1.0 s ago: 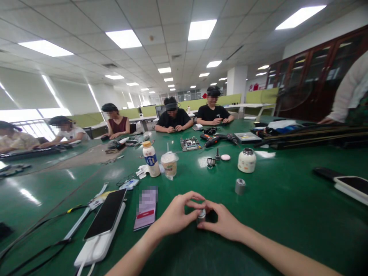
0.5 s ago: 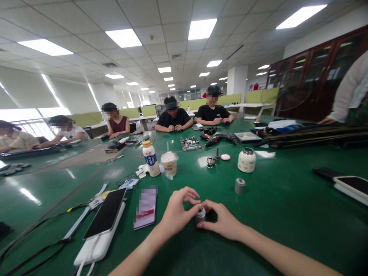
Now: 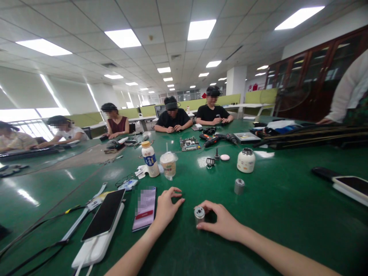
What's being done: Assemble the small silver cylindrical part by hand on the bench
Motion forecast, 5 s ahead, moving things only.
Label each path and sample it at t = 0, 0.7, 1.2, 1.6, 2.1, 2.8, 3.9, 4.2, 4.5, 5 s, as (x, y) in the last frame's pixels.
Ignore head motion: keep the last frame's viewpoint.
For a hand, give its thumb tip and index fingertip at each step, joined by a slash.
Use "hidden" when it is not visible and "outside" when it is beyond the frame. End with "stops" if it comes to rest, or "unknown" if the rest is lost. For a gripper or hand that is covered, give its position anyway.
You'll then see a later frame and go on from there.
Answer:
left hand: (183, 200)/(181, 194) (200, 209)/(198, 201) (199, 212)/(202, 199) (202, 213)/(200, 198) (206, 226)/(199, 195) (204, 221)/(203, 207) (211, 228)/(203, 211) (211, 230)/(203, 211) (209, 227)/(204, 214) (209, 228)/(205, 216)
right hand: (198, 229)/(196, 213) (198, 228)/(198, 216) (197, 228)/(197, 215) (197, 227)/(197, 216) (209, 223)/(197, 204) (202, 217)/(197, 211) (209, 194)/(208, 196) (210, 201)/(209, 201) (209, 206)/(204, 202) (206, 213)/(200, 215)

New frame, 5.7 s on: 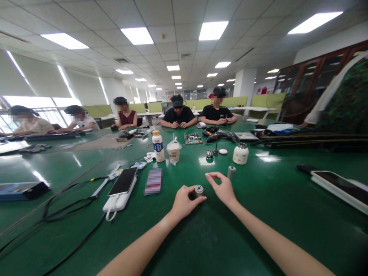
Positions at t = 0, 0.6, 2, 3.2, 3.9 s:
right hand: (207, 176)/(205, 177) (206, 179)/(203, 178) (199, 188)/(198, 187) (206, 187)/(204, 185) (200, 185)/(198, 184)

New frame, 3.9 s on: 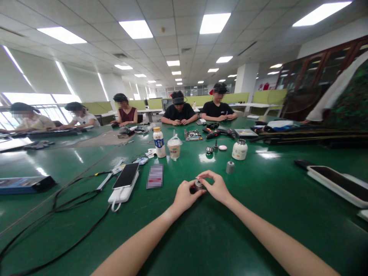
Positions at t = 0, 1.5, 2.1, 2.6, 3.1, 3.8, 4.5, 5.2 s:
right hand: (200, 179)/(198, 178) (207, 179)/(209, 176) (200, 181)/(200, 179) (200, 183)/(199, 177) (202, 175)/(205, 172) (202, 183)/(203, 177) (200, 183)/(201, 179) (206, 175)/(208, 171)

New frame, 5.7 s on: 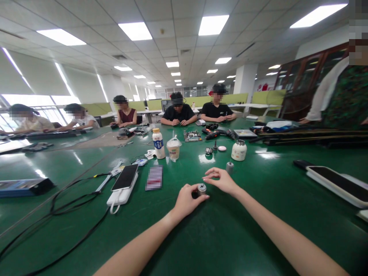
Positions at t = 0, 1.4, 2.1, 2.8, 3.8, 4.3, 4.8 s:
right hand: (204, 181)/(205, 176) (202, 180)/(203, 175) (209, 181)/(210, 178) (202, 185)/(202, 182) (201, 185)/(201, 180) (211, 180)/(213, 178) (201, 186)/(202, 183)

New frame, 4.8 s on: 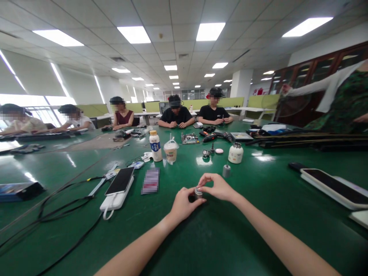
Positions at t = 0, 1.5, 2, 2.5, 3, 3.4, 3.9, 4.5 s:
left hand: (205, 200)/(202, 194) (187, 182)/(189, 179) (201, 190)/(203, 189) (201, 190)/(202, 182) (193, 182)/(191, 178) (188, 190)/(188, 183) (202, 191)/(199, 185) (201, 192)/(200, 184)
right hand: (198, 189)/(199, 186) (199, 202)/(197, 191) (199, 202)/(200, 193) stops

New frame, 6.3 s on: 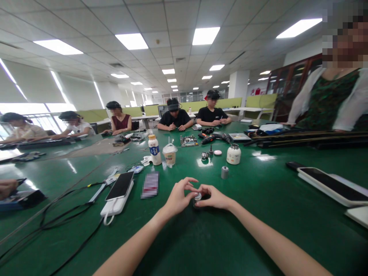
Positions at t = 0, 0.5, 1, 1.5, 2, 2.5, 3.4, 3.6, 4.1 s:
left hand: (197, 195)/(198, 184) (185, 191)/(185, 185) (196, 190)/(194, 182) (196, 195)/(199, 185) (198, 194)/(198, 186) (186, 192)/(183, 188) (198, 195)/(197, 189) (198, 196)/(199, 188) (196, 189)/(193, 183)

